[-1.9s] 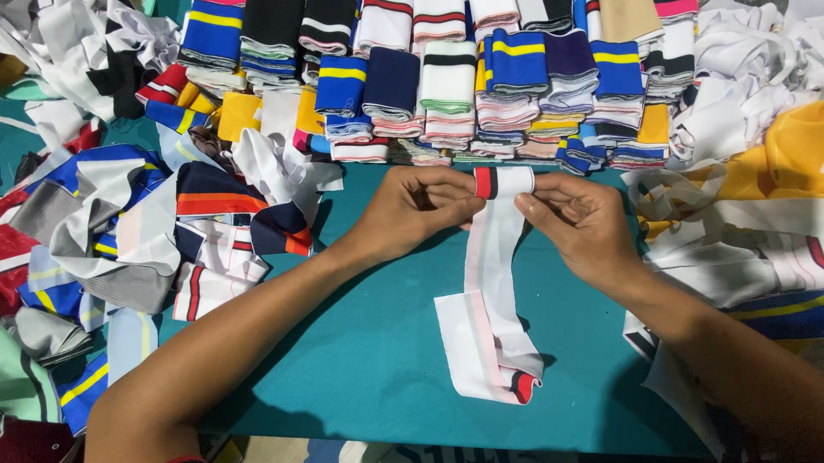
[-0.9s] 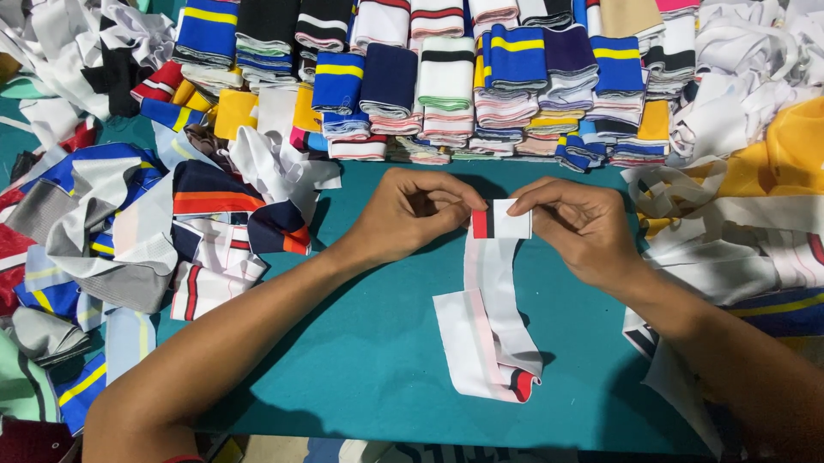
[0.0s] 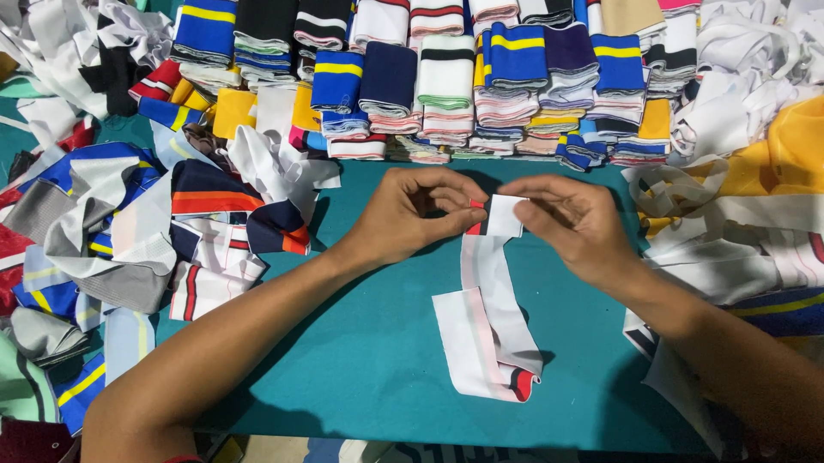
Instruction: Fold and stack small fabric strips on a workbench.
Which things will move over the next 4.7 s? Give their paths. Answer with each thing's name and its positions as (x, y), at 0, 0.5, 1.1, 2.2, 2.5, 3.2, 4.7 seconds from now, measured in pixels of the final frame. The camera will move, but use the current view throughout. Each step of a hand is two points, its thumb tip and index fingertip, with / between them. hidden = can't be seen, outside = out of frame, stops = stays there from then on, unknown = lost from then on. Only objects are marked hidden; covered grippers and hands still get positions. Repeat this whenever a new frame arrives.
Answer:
left hand: (483, 218)/(488, 195) (489, 221)/(495, 191) (476, 203)/(484, 187) (481, 214)/(487, 200) (485, 217)/(486, 200) (476, 211)/(484, 202) (468, 205)/(488, 196)
right hand: (515, 208)/(503, 190) (514, 208)/(507, 199) (501, 219)/(494, 208) (507, 214)/(503, 197) (509, 211)/(504, 197) (513, 207)/(503, 198) (523, 206)/(517, 197)

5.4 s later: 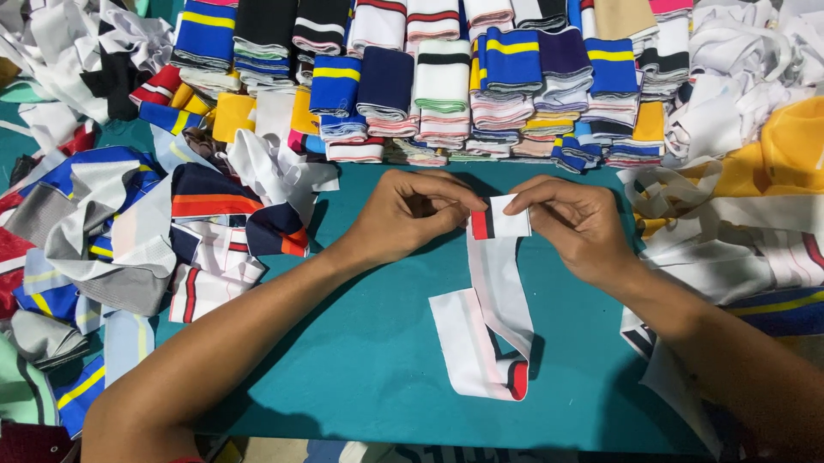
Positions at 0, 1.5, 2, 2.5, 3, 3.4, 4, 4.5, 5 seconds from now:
white fabric strip with red and black stripes: (496, 270) (494, 267) (494, 266) (493, 265) (490, 264) (490, 260) (499, 251) stops
left hand: (466, 209)/(484, 204) (478, 216)/(489, 197) (477, 220)/(488, 208) (479, 227)/(490, 199) (480, 226)/(492, 195) (476, 221)/(489, 187) (487, 226)/(489, 202) (481, 214)/(485, 194) (478, 209)/(486, 194)
right hand: (525, 210)/(510, 215) (505, 215)/(504, 201) (506, 215)/(504, 200) (508, 213)/(505, 195) (507, 213)/(505, 187) (507, 214)/(498, 198) (521, 204)/(517, 190) (509, 219)/(503, 198) (514, 208)/(508, 190)

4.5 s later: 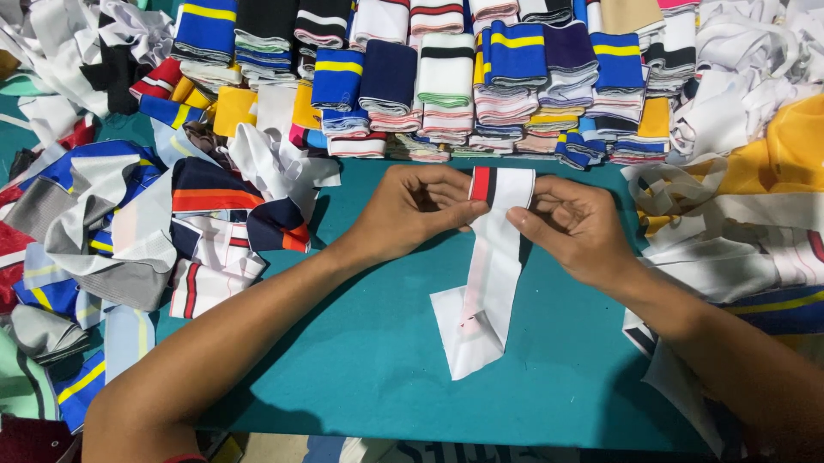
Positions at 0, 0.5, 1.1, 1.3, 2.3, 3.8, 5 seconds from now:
left hand: (484, 211)/(488, 191) (480, 206)/(489, 191) (465, 205)/(482, 196) (465, 207)/(484, 198) (479, 213)/(487, 185) stops
right hand: (512, 216)/(505, 196) (516, 205)/(510, 188) (523, 211)/(516, 207) (523, 215)/(514, 211) (506, 220)/(499, 203) (515, 203)/(511, 185) (542, 196)/(519, 163)

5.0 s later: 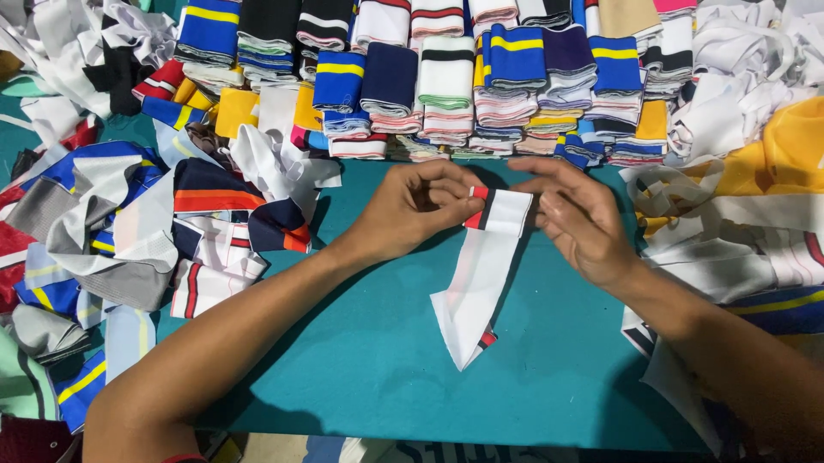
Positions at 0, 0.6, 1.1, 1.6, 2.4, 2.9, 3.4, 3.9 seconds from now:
white fabric strip with red and black stripes: (488, 255) (492, 242) (498, 236) (498, 235) (496, 233) (495, 237) stops
left hand: (479, 208)/(483, 183) (478, 202)/(481, 181) (487, 226)/(487, 200) (490, 224)/(490, 198) (477, 212)/(486, 192) (471, 202)/(485, 190) (466, 207)/(484, 203) (482, 214)/(492, 196)
right hand: (542, 196)/(518, 163) (511, 209)/(502, 196) (523, 203)/(511, 190) (510, 214)/(508, 189) (515, 205)/(507, 188) (518, 208)/(514, 192) (526, 212)/(513, 207) (532, 206)/(510, 199)

